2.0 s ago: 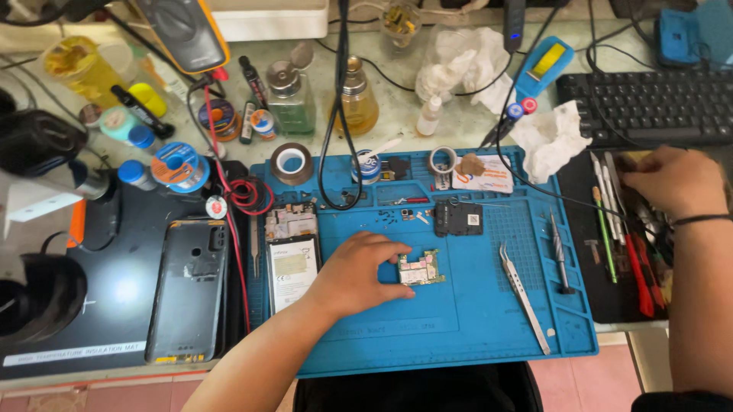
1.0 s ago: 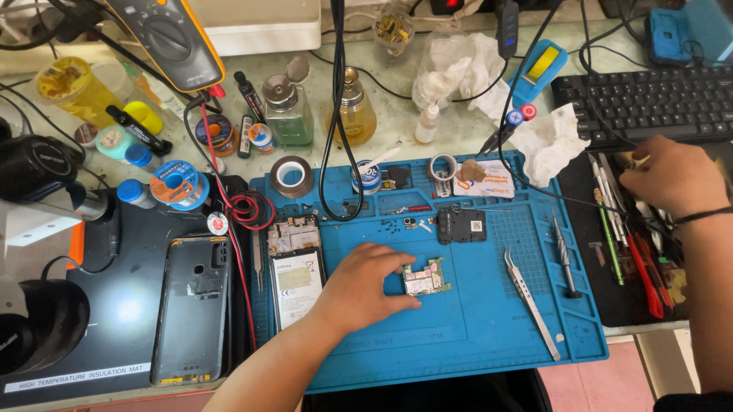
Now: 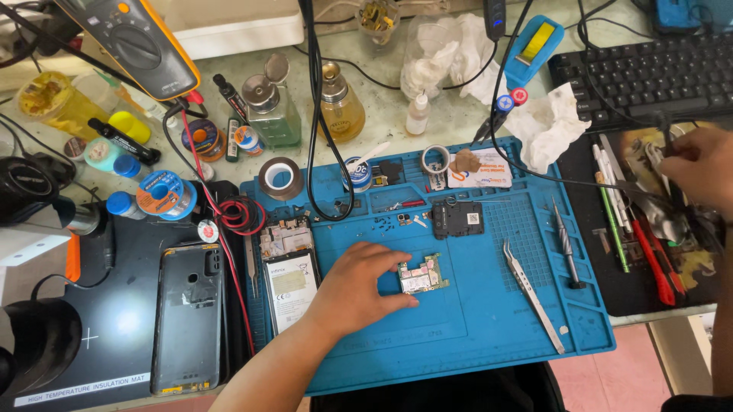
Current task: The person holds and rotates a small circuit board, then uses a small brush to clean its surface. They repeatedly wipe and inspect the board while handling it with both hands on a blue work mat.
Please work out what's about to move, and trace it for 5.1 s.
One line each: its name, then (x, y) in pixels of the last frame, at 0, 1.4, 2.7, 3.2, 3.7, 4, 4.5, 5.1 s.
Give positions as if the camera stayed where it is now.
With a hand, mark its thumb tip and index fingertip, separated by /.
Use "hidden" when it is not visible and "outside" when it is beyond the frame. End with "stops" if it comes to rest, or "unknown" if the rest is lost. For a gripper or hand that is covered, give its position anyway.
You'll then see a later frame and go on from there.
small black brush with yellow handle: (667, 143) (334, 77) (336, 74) (343, 64) (355, 99) (439, 218) (428, 307) (454, 294)
left hand: (413, 305)/(408, 259) (411, 313)/(407, 265) (410, 313)/(406, 264) (410, 315)/(406, 266) (408, 315)/(405, 266) (408, 316)/(402, 262) (399, 303)/(408, 267) (400, 303)/(410, 269)
right hand: (662, 163)/(672, 155) (365, 70)/(349, 76) (368, 74)/(344, 66) (371, 75)/(349, 64) (383, 102)/(362, 94) (476, 238)/(451, 218) (459, 325)/(439, 304) (480, 303)/(467, 291)

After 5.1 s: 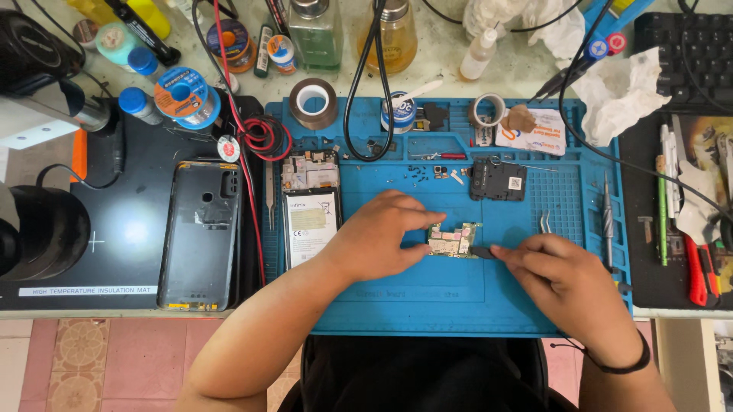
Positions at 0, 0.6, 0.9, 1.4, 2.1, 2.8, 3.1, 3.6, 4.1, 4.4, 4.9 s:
small black brush with yellow handle: (482, 252) (478, 248) (495, 236) (473, 246) (486, 233) (472, 245) (486, 236) (481, 242) (470, 251) (474, 246) (467, 252)
left hand: (424, 251)/(441, 218) (433, 254)/(438, 218) (434, 255)/(435, 223) (436, 256)/(435, 224) (436, 258)/(436, 225) (438, 259)/(436, 226) (437, 258)/(435, 225) (439, 262)/(434, 230) (438, 262)/(434, 231) stops
right hand: (509, 266)/(497, 251) (498, 266)/(490, 248) (507, 258)/(506, 241) (499, 257)/(497, 249) (502, 256)/(497, 239) (499, 258)/(494, 244) (501, 259)/(498, 244) (499, 262)/(494, 241) (497, 263)/(497, 255) (492, 268)/(490, 258) (486, 266)/(486, 261)

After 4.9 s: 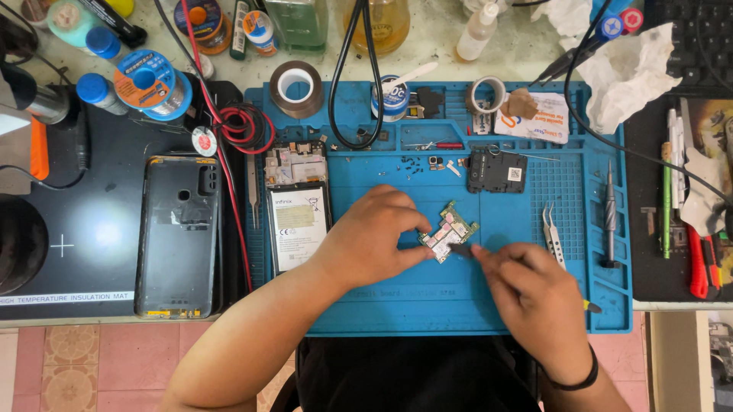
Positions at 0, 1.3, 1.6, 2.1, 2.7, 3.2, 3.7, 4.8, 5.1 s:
small black brush with yellow handle: (462, 250) outside outside (448, 29) (463, 239) (448, 260) (456, 253) (456, 252) (475, 227)
left hand: (429, 257)/(424, 234) (423, 254)/(421, 236) (420, 254)/(417, 235) (421, 253)/(419, 233) (426, 251)/(422, 234) (428, 252)/(424, 234) (429, 252)/(426, 234) (428, 252)/(427, 231) (441, 272)/(437, 213)
right hand: (482, 265)/(482, 260) outside outside (500, 49)/(486, 28) (492, 256)/(481, 236) (480, 268)/(471, 251) (485, 265)/(480, 253) (491, 255)/(483, 241) (495, 251)/(486, 232)

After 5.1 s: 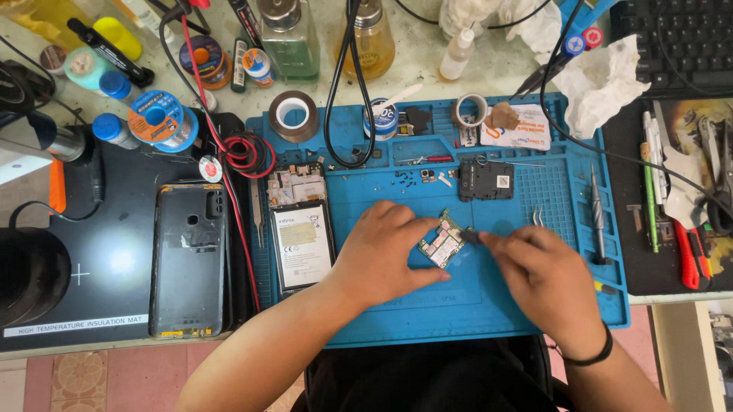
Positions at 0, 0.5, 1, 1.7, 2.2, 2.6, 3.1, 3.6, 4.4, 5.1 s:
small black brush with yellow handle: (470, 236) (467, 240) (461, 253) (464, 250) (460, 74) outside outside outside (461, 244) (463, 239)
left hand: (441, 280)/(433, 224) (434, 268)/(429, 233) (422, 262)/(431, 239) (424, 273)/(423, 241) stops
right hand: (491, 256)/(480, 239) (490, 261)/(480, 250) (489, 261)/(483, 250) (490, 265)/(480, 251) (512, 104)/(485, 77) outside outside outside (494, 257)/(477, 242) (491, 255)/(479, 242)

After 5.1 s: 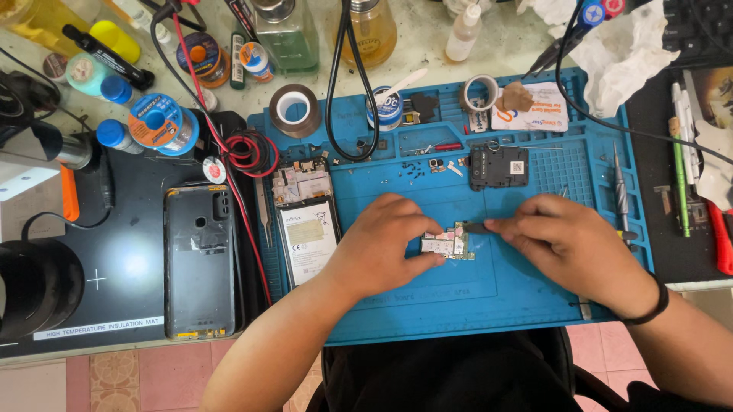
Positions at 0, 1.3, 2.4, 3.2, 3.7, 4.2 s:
small phone circuit board: (447, 243) (447, 243) (448, 243) (448, 239) (455, 237) (464, 241)
small black brush with yellow handle: (475, 228) (476, 230) (488, 207) (502, 221) (506, 228) (514, 222)
left hand: (439, 264)/(436, 236) (440, 265)/(437, 237) (439, 265)/(436, 239) (444, 269)/(435, 227) (444, 269)/(432, 218) (447, 272)/(437, 235)
right hand: (506, 243)/(492, 231) (505, 248)/(492, 235) (509, 226)/(495, 212) (532, 239)/(522, 219) (528, 248)/(522, 229) (534, 244)/(530, 222)

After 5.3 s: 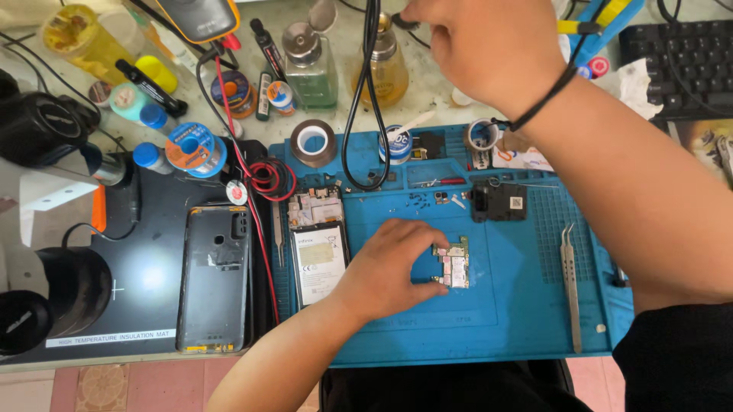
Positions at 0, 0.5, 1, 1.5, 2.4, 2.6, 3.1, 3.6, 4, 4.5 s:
small black brush with yellow handle: (404, 21) (392, 24) (471, 128) (510, 233) (467, 273) (469, 273) (462, 279) (461, 269) (460, 282) (463, 262)
right hand: (443, 28)/(416, 22) (416, 10)/(401, 14) (515, 135)/(488, 123) (542, 259)/(517, 241) (508, 282)/(476, 270) (510, 285)/(477, 275) (501, 280)/(472, 270) stops

